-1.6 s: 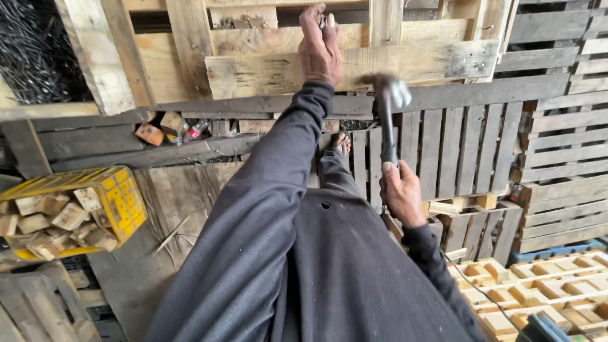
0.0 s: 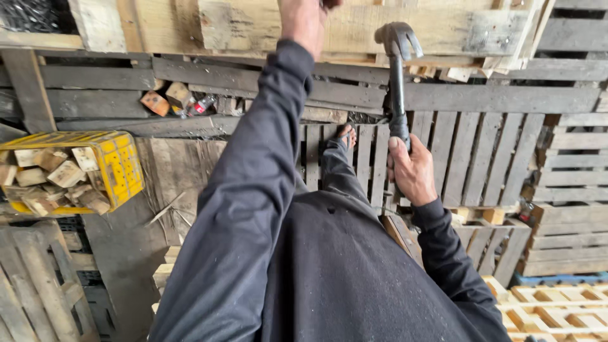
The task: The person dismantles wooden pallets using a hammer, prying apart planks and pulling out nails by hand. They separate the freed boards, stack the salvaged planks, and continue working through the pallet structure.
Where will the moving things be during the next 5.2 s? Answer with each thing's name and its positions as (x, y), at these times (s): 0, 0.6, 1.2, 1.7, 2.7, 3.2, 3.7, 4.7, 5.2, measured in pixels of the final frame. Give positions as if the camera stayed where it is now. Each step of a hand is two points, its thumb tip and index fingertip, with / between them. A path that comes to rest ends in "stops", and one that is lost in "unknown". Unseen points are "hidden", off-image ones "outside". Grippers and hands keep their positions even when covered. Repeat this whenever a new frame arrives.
claw hammer: (397, 85) (391, 82) (399, 97) (419, 73) (412, 28) (403, 33) (555, 160) outside outside
bunch of nails: hidden (305, 43) (325, 21) (334, 25) hidden hidden hidden hidden hidden
right hand: (392, 139)/(393, 149) (383, 136)/(384, 143) (386, 144)/(385, 150) (392, 146)/(388, 141) (436, 35)/(432, 71) (428, 38)/(422, 75) (522, 168)/(487, 126) outside outside/(591, 124)

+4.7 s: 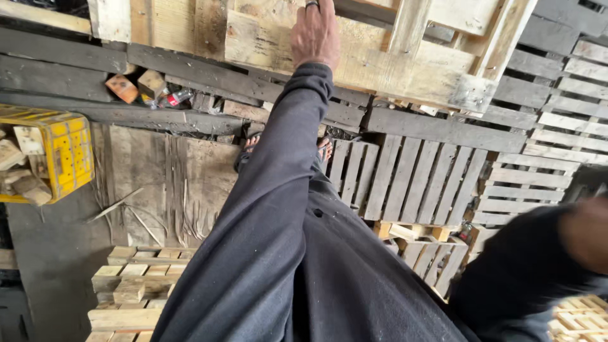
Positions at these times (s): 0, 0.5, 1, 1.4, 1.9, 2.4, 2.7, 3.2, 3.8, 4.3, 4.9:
claw hammer: (562, 208) (575, 205) (418, 111) (430, 18) (432, 7) stops
bunch of nails: hidden hidden hidden hidden (202, 85) (212, 94) hidden hidden hidden hidden hidden
light wooden pallet: (380, 33) (380, 33) (380, 33) (380, 33) (380, 33) (380, 33) (332, 43) (338, 58) (343, 61) (348, 75) (346, 58)
left hand: (324, 14)/outside (326, 17)/outside (327, 12)/outside outside (167, 42)/(191, 37) (187, 55)/(207, 52) (242, 74)/(228, 16) (247, 75)/(240, 23) (247, 72)/(236, 39) (240, 75)/(220, 47) (237, 63)/(242, 59)
right hand: outside/(594, 200) (563, 194)/(539, 181) (398, 156)/(394, 160) (438, 64)/(452, 61) (361, 123)/(358, 115) (285, 91)/(305, 61) (301, 78)/(293, 63) (300, 85)/(302, 66) (318, 82)/(310, 66) (290, 83)/(298, 67) (311, 83)/(305, 64)

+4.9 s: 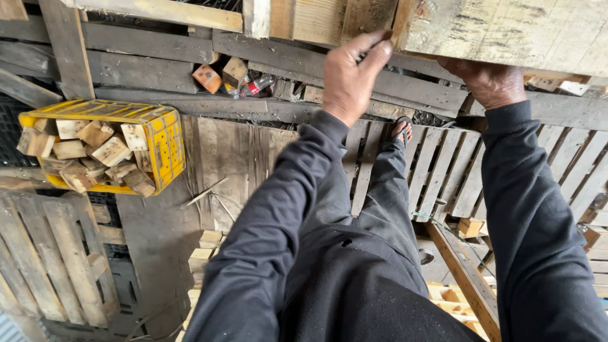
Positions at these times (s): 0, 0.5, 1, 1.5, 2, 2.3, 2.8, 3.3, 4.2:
claw hammer: outside outside outside outside outside (588, 124) (550, 107) outside outside
bunch of nails: hidden hidden (391, 94) (445, 80) (439, 76) (424, 19) outside (443, 3) hidden
light wooden pallet: (523, 24) (552, 28) outside stops
left hand: (392, 47)/(394, 40) (399, 49)/(393, 52) (384, 86)/(390, 74) (446, 65)/(439, 66) (442, 32)/(437, 47) (443, 7)/(437, 15) (469, 5)/(460, 5) (467, 18)/(467, 13) outside
right hand: (450, 62)/(450, 37) (442, 53)/(423, 43) (531, 117)/(544, 91) outside outside (484, 185)/(493, 173) (479, 147)/(478, 151) (514, 154)/(510, 161) (559, 153)/(549, 162)

